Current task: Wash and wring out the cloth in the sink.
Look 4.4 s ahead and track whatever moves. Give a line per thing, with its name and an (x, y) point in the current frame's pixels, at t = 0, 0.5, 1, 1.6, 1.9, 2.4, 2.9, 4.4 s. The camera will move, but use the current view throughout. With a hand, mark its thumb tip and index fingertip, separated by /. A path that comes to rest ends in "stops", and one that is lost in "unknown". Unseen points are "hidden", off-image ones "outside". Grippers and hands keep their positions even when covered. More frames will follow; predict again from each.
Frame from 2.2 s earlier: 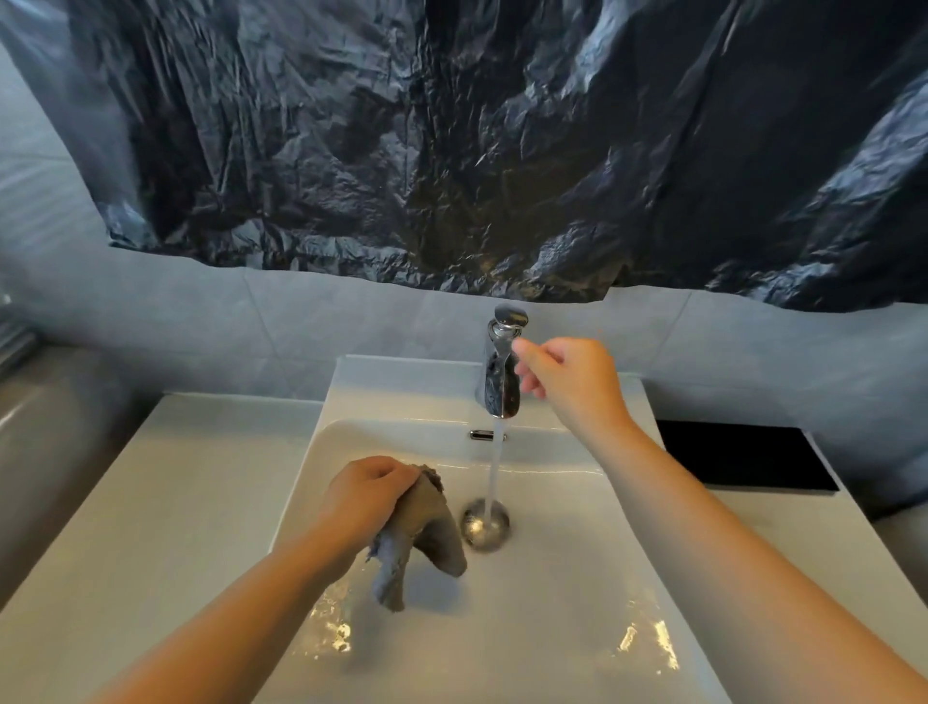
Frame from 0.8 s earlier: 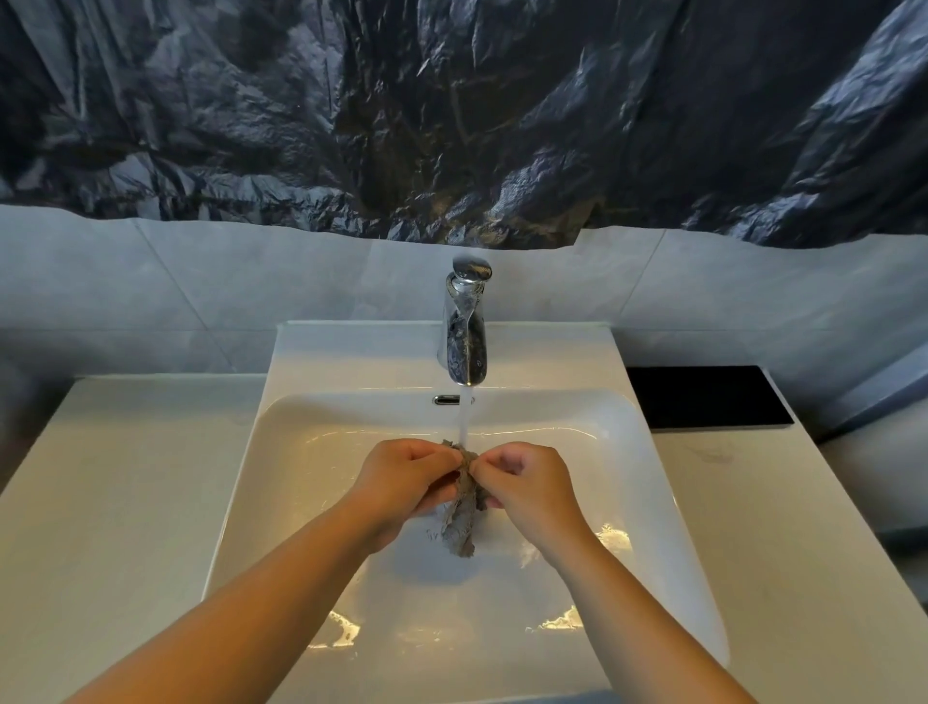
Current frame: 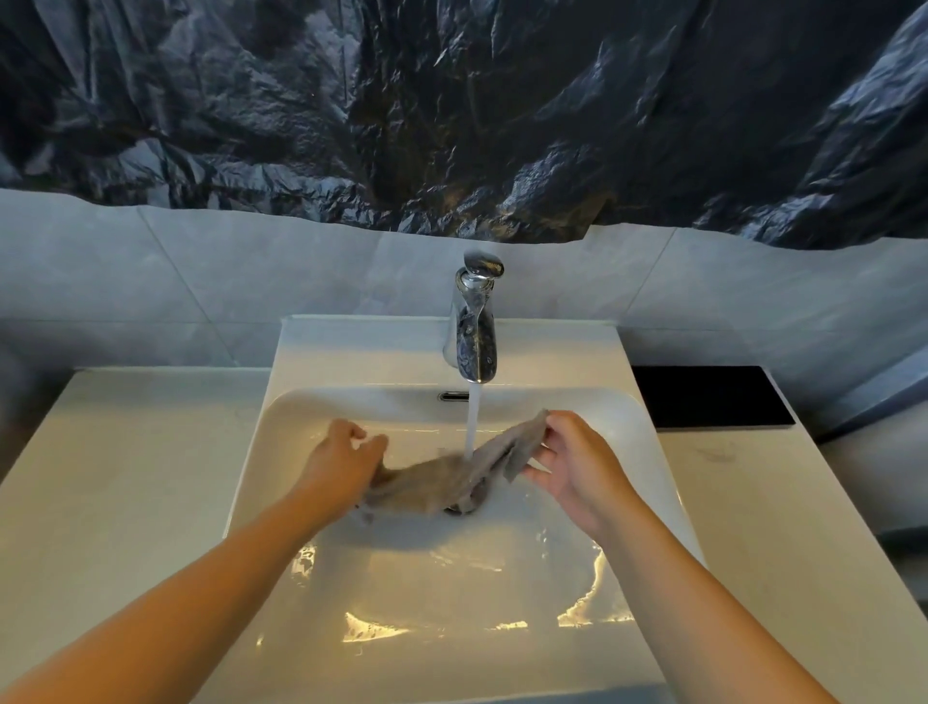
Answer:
grey-brown cloth: (452, 478) (450, 467) (460, 468) (471, 467) (476, 464) (477, 479) (471, 491) (467, 471)
left hand: (384, 437)/(372, 440) (413, 437)/(421, 465) (441, 400)/(453, 429) (457, 404)/(476, 428) (444, 436)/(472, 462) (451, 414)/(473, 442) (444, 388)/(435, 420) (445, 409)/(449, 429)
right hand: (539, 419)/(532, 420) (520, 401)/(514, 408) (489, 411)/(476, 413) (495, 433)/(473, 443) (503, 412)/(498, 420) (494, 417)/(494, 444) (475, 481)/(473, 487) (483, 425)/(501, 420)

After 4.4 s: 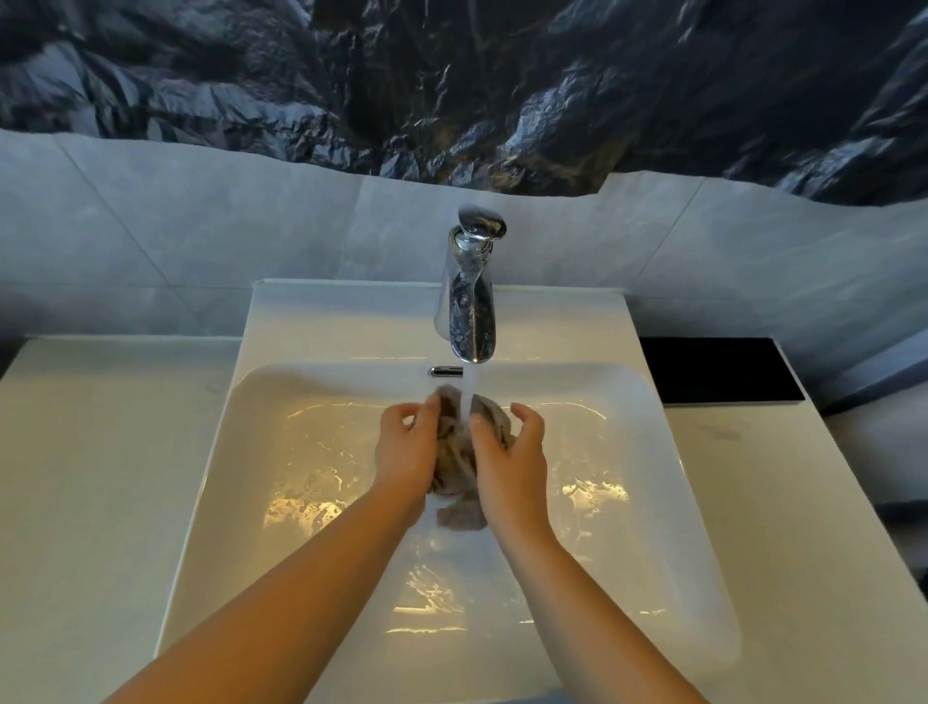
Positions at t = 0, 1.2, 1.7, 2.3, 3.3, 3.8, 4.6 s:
grey-brown cloth: (461, 457) (430, 486) (392, 546) (353, 591) (407, 572) (422, 509) (446, 583)
chrome faucet lever: (481, 224) (476, 228) (478, 252) stops
left hand: (437, 389)/(441, 409) (408, 428)/(412, 444) (412, 497)/(410, 492) (391, 517)/(394, 518) (384, 475)/(371, 494) (351, 428)/(307, 436) (366, 630)/(323, 619)
right hand: (479, 408)/(498, 401) (477, 288)/(487, 215) (472, 498)/(461, 471) (401, 545)/(397, 534) (510, 568)/(529, 590) (584, 413)/(583, 438) (554, 613)/(563, 637)

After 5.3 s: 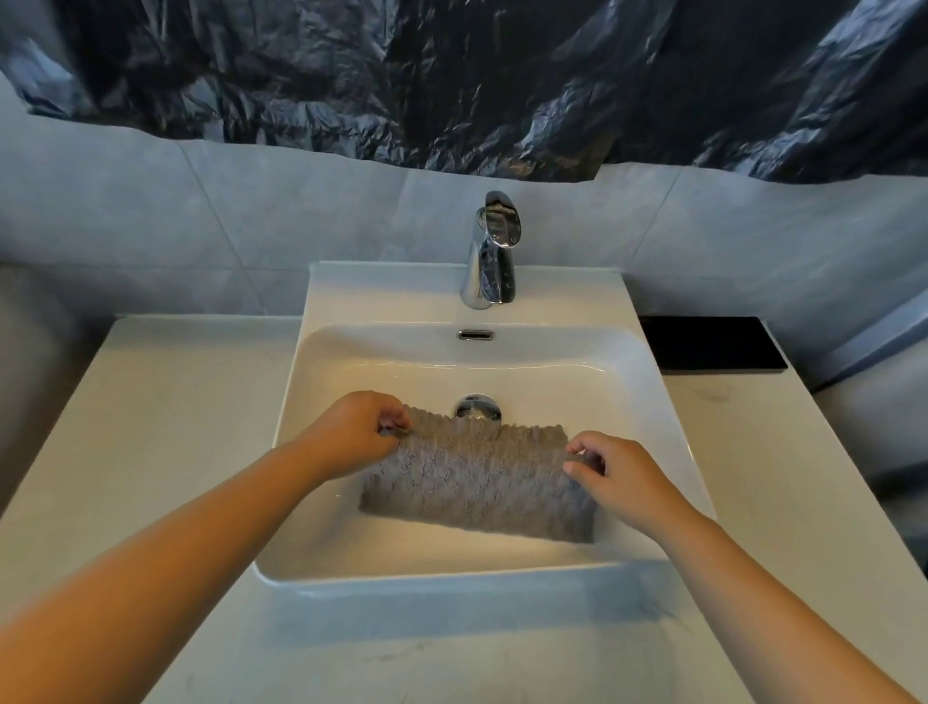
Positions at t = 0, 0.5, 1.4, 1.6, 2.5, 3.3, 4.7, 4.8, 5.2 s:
grey-brown cloth: (480, 476) (478, 465) (430, 457) (419, 457) (438, 451) (436, 453) (434, 446) (440, 452) (447, 489)
left hand: (402, 437)/(414, 431) (411, 403)/(423, 402) (351, 428)/(358, 417) (321, 436)/(329, 428) (404, 439)/(400, 448) (415, 427)/(394, 450) (394, 496)/(390, 485) (392, 491)/(385, 493) (405, 456)/(408, 461)
right hand: (564, 462)/(560, 455) (546, 432)/(544, 428) (463, 422)/(454, 424) (425, 401)/(426, 388) (488, 451)/(476, 442) (489, 459)/(477, 450) (473, 477)/(471, 479) (483, 483)/(483, 487) (493, 458)/(494, 465)

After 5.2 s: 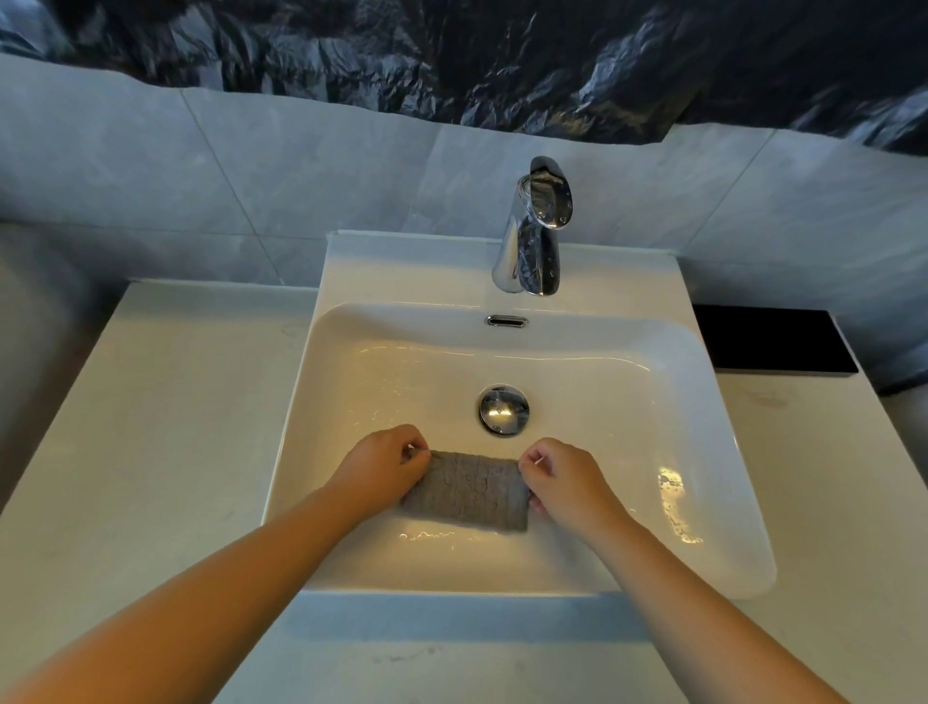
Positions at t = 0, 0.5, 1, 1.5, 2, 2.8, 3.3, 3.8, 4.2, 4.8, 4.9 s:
grey-brown cloth: (467, 491) (473, 493) (485, 484) (539, 404) (539, 399) (550, 401) (552, 388) (532, 431) (535, 412) (540, 404) (538, 390)
left hand: (422, 451)/(426, 456) (453, 512)/(459, 463) (480, 486)/(479, 488) (555, 443)/(521, 444) (548, 403)/(521, 410) (551, 430)/(519, 402) (542, 389)/(522, 416) (557, 437)/(548, 475) (553, 446)/(515, 444) (546, 423)/(530, 408) (535, 405)/(520, 411)
right hand: (519, 461)/(519, 468) (495, 519)/(488, 475) (533, 416)/(521, 410) (577, 309)/(567, 352) (585, 323)/(570, 315) (571, 342)/(586, 400) (637, 386)/(667, 301) (574, 389)/(549, 377) (566, 367)/(565, 425) (560, 352)/(550, 353) (586, 366)/(599, 313)

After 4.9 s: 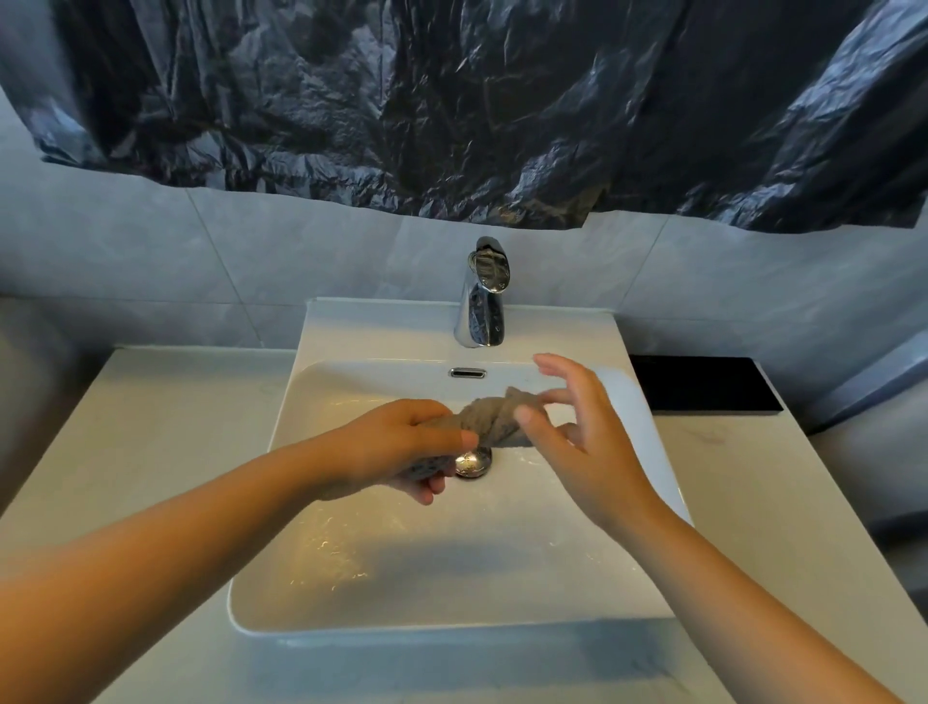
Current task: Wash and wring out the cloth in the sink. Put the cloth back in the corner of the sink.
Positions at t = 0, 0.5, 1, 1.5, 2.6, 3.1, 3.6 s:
grey-brown cloth: (484, 424) (479, 474) (485, 471) (497, 471) (546, 558) (790, 531) (834, 464)
left hand: (481, 435)/(471, 444) (483, 488)/(483, 510) (483, 484)/(470, 459) (488, 480)/(480, 455) (538, 526)/(533, 531) (744, 504)/(754, 520) (821, 432)/(811, 447)
right hand: (521, 401)/(530, 358) (504, 425)/(481, 420) (498, 434)/(509, 484) (504, 458)/(506, 495) (605, 512)/(580, 504) (841, 498)/(816, 462) (873, 450)/(853, 425)

